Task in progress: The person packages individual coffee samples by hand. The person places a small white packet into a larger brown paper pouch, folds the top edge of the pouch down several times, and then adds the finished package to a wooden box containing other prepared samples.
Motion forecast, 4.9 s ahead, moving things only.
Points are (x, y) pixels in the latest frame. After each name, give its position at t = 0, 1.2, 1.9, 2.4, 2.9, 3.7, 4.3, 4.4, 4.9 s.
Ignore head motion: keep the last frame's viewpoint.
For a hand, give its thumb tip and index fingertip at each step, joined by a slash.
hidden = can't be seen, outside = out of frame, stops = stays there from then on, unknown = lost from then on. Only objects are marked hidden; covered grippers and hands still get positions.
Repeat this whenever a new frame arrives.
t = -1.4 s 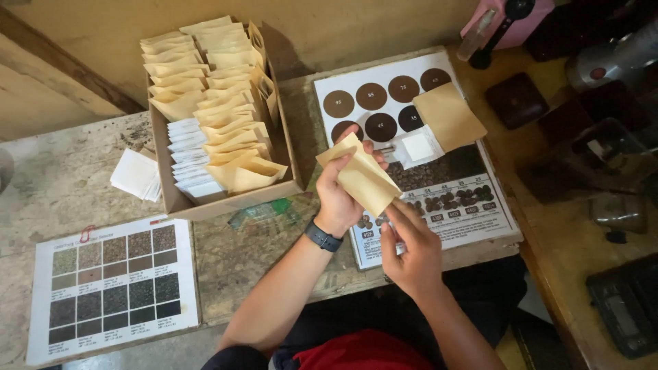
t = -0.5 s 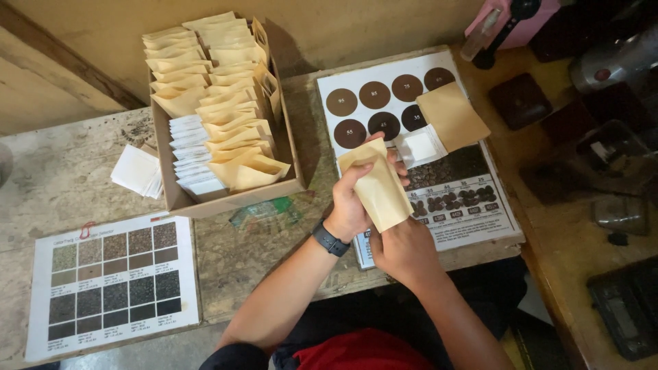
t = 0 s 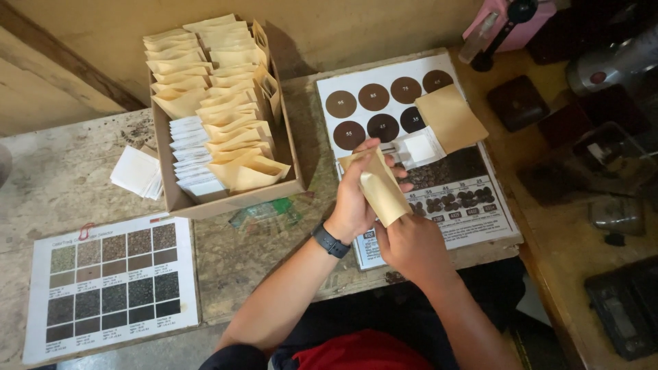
brown paper pouch: (377, 186) (367, 180) (367, 179) (364, 179) (364, 181) (361, 185) (366, 188) (367, 188) (382, 184)
small white packet: (419, 148) (419, 148) (418, 147) (431, 146) (401, 191) (375, 197) (370, 203) (371, 203) (407, 189)
left hand: (371, 156)/(379, 139) (345, 145)/(360, 149) (342, 144)/(357, 150) (335, 145)/(353, 157) (334, 146)/(354, 161) (336, 150)/(358, 168) (340, 151)/(365, 168) (341, 149)/(367, 166) (350, 152)/(378, 166)
right hand: (371, 219)/(397, 242) (438, 157)/(443, 161) (438, 152)/(442, 156) (460, 154)/(462, 155) (440, 195)/(446, 200) (389, 209)/(388, 198) (386, 206)/(385, 197) (385, 202)/(383, 194) (404, 189)/(417, 195)

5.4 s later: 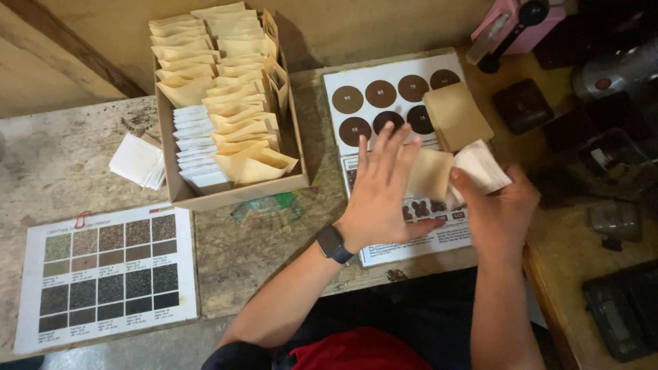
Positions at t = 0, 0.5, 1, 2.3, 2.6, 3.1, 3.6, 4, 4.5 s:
brown paper pouch: (428, 175) (421, 204) (426, 211) (420, 207) (417, 203) (415, 199) (388, 194) (413, 197) (419, 207)
small white packet: (480, 169) (458, 179) (456, 186) (451, 184) (438, 183) (431, 192) (418, 194) (427, 186) (441, 197)
left hand: (445, 223)/(419, 138) (410, 232)/(427, 173) (419, 238)/(431, 180) (420, 233)/(433, 171) (418, 224)/(425, 163) (413, 219)/(420, 158) (411, 214)/(418, 164) (432, 234)/(433, 162) (418, 192)/(422, 188)
right hand: (453, 173)/(469, 167) (437, 183)/(452, 183) (447, 179)/(453, 156) (447, 212)/(449, 195) (432, 216)/(429, 208) (428, 207)/(438, 205) (419, 203)/(418, 202) (427, 197)/(429, 195) (443, 213)/(445, 207)

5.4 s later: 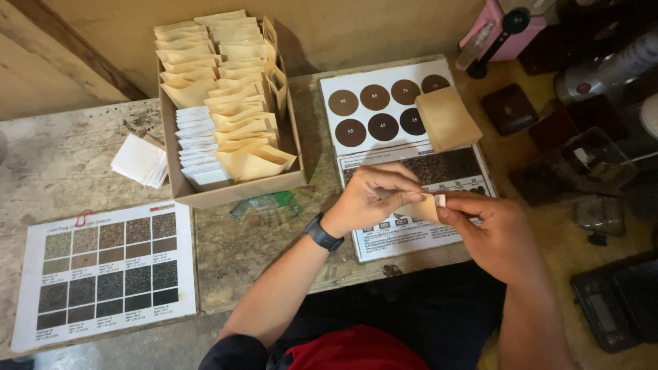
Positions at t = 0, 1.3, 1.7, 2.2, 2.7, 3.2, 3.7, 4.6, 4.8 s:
brown paper pouch: (419, 208) (402, 194) (344, 188) (230, 79) (172, 85) (186, 97) (178, 93) (188, 94) (188, 94)
small white packet: hidden hidden hidden hidden hidden hidden hidden (188, 117) (179, 105)
left hand: (421, 197)/(426, 196) (400, 179)/(406, 175) (321, 178)/(326, 173) (190, 129)/(189, 103) (194, 137)/(200, 122) (188, 137)/(193, 125) (184, 130)/(194, 122) (160, 116)/(171, 125) (148, 98)/(154, 103)
right hand: (440, 215)/(435, 202) (437, 201)/(417, 188) (357, 188)/(361, 170) (245, 85)/(253, 67) (194, 82)/(196, 75) (212, 103)/(201, 103) (199, 110)/(188, 90) (373, 167)/(373, 159) (388, 174)/(388, 165)

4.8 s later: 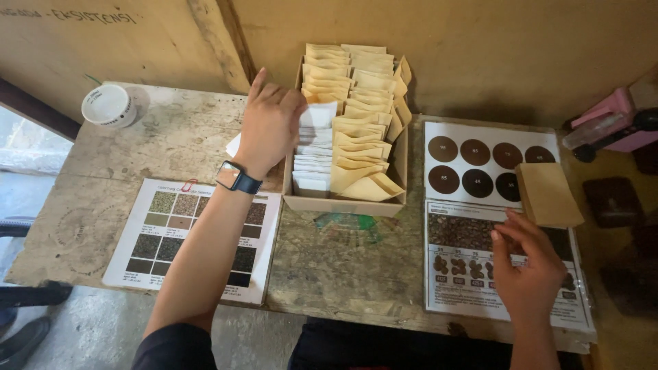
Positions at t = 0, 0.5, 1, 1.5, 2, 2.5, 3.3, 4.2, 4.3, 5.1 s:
small white packet: (318, 116) (328, 106) (487, 272) (524, 264) (552, 269) stops
brown paper pouch: (550, 194) (550, 194) (550, 194) (550, 194) (550, 194) (559, 192) (557, 191) (564, 189) (562, 188) (482, 210)
left hand: (297, 103)/(299, 109) (280, 103)/(302, 100) (482, 253)/(491, 254) (555, 317)/(535, 240) (561, 307)/(562, 242) (555, 221)/(554, 204) (550, 216)/(549, 207) (561, 207)/(555, 209) (556, 212)/(547, 207) (476, 233)/(473, 232)
right hand: (495, 234)/(498, 226) (504, 261)/(510, 253) (463, 281)/(464, 269) (507, 281)/(501, 281) (531, 283)/(530, 283) (543, 278)/(551, 277) (541, 274)/(548, 276) stops

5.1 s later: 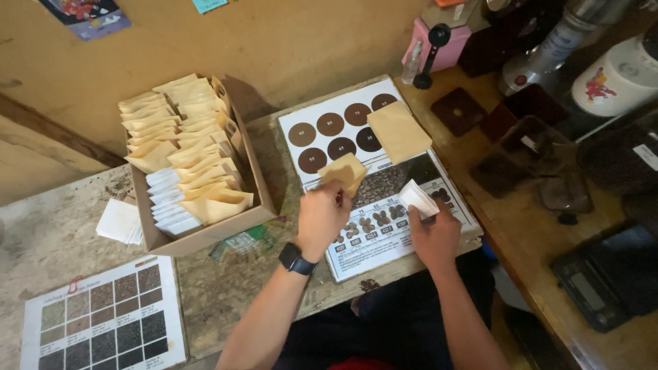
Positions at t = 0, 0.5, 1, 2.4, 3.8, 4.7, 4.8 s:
small white packet: (418, 199) (413, 199) (380, 197) (384, 194) (383, 196) (384, 203) (384, 202)
brown paper pouch: (343, 175) (340, 176) (342, 173) (337, 206) (340, 220) stops
left hand: (346, 198)/(345, 197) (352, 201)/(352, 200) (355, 197)/(353, 195) (363, 225)/(362, 173) (370, 236)/(366, 180) (371, 239)/(371, 177) (373, 242)/(372, 178)
right hand: (407, 208)/(418, 206) (403, 206)/(415, 204) (367, 206)/(377, 204) (371, 196)/(379, 209) (377, 198)/(389, 217) (368, 213)/(375, 214) (367, 214)/(375, 213)

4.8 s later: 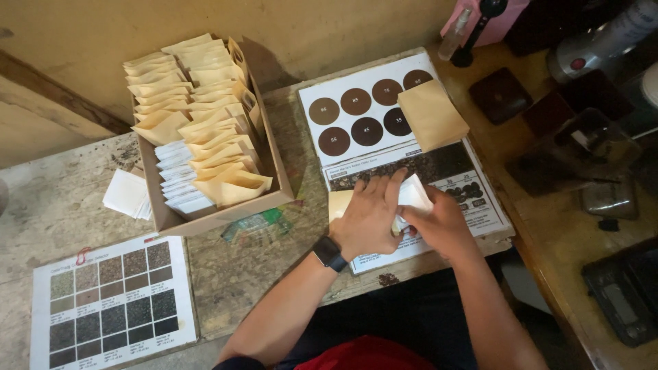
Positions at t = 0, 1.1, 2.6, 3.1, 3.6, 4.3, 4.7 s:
small white packet: (413, 196) (413, 191) (406, 194) (414, 188) (411, 190) (411, 189) (398, 194)
brown paper pouch: (362, 209) (369, 161) (371, 174) (369, 174) (370, 164) (364, 170) (372, 165)
left hand: (395, 236)/(402, 168) (391, 195)/(383, 202) (391, 202)/(378, 216) (398, 200)/(387, 211) (393, 194)/(386, 205) (398, 195)/(386, 208) (373, 169)/(390, 185)
right hand: (394, 208)/(402, 206) (402, 197)/(417, 187) (397, 206)/(410, 163) (415, 193)/(418, 199) (410, 196)/(412, 200) (404, 190)/(413, 188) (407, 189)/(405, 193)

